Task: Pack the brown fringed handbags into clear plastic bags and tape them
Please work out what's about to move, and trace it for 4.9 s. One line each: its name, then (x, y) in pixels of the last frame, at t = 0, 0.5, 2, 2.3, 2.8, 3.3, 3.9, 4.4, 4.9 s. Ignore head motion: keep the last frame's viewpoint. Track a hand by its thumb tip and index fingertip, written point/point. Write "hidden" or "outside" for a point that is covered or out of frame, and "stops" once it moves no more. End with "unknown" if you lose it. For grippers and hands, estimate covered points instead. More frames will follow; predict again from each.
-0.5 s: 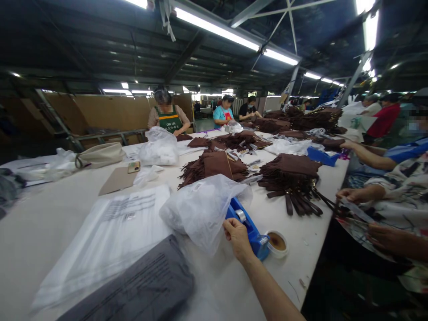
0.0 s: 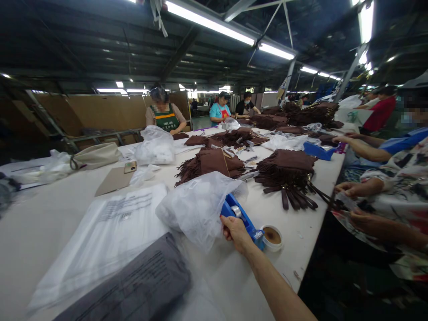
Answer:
brown handbag in clear plastic bag: (134, 287) (134, 287) (134, 287) (134, 287) (134, 287) outside outside outside outside
small clear printed plastic pouch: hidden hidden (233, 288) (239, 305) outside (258, 303) outside outside outside
right hand: (221, 213)/(226, 225) (218, 227)/(220, 230) (244, 294)/(247, 297) (245, 307)/(250, 310) outside/(219, 308) (244, 297)/(244, 288) outside outside outside

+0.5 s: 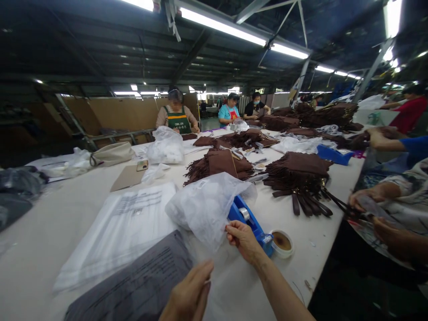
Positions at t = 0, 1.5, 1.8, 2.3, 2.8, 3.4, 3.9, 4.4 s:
brown handbag in clear plastic bag: (134, 285) (134, 285) (134, 285) (134, 285) outside outside outside outside
small clear printed plastic pouch: hidden (240, 289) (246, 306) outside (265, 306) outside outside (144, 313)
left hand: (212, 277)/(222, 254) (227, 239)/(223, 219) (232, 315)/(244, 273) (220, 314)/outside outside outside outside outside
right hand: (226, 226)/(228, 230) (251, 296)/(254, 300) (252, 309)/(257, 312) outside/(225, 306) (251, 298)/(252, 289) outside outside outside

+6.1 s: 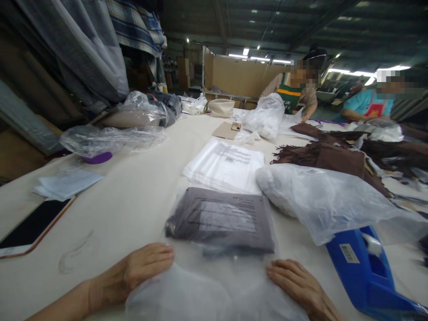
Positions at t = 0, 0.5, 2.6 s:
brown handbag in clear plastic bag: (221, 227) (220, 239) (216, 230)
left hand: (153, 271)/(172, 262) (167, 226)/(163, 240) (229, 245)/(240, 229)
right hand: (291, 293)/(269, 274) (269, 252)/(270, 272) outside

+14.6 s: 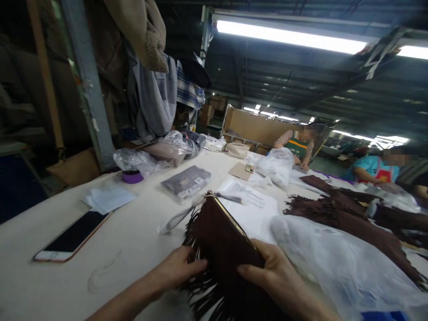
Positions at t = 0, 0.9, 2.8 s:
brown fringed handbag with gold zipper: (224, 263) (241, 268) (225, 297)
left hand: (209, 261)/(204, 262) (194, 221)/(195, 227) outside
right hand: (236, 269)/(234, 259) (306, 288)/(307, 296) unknown

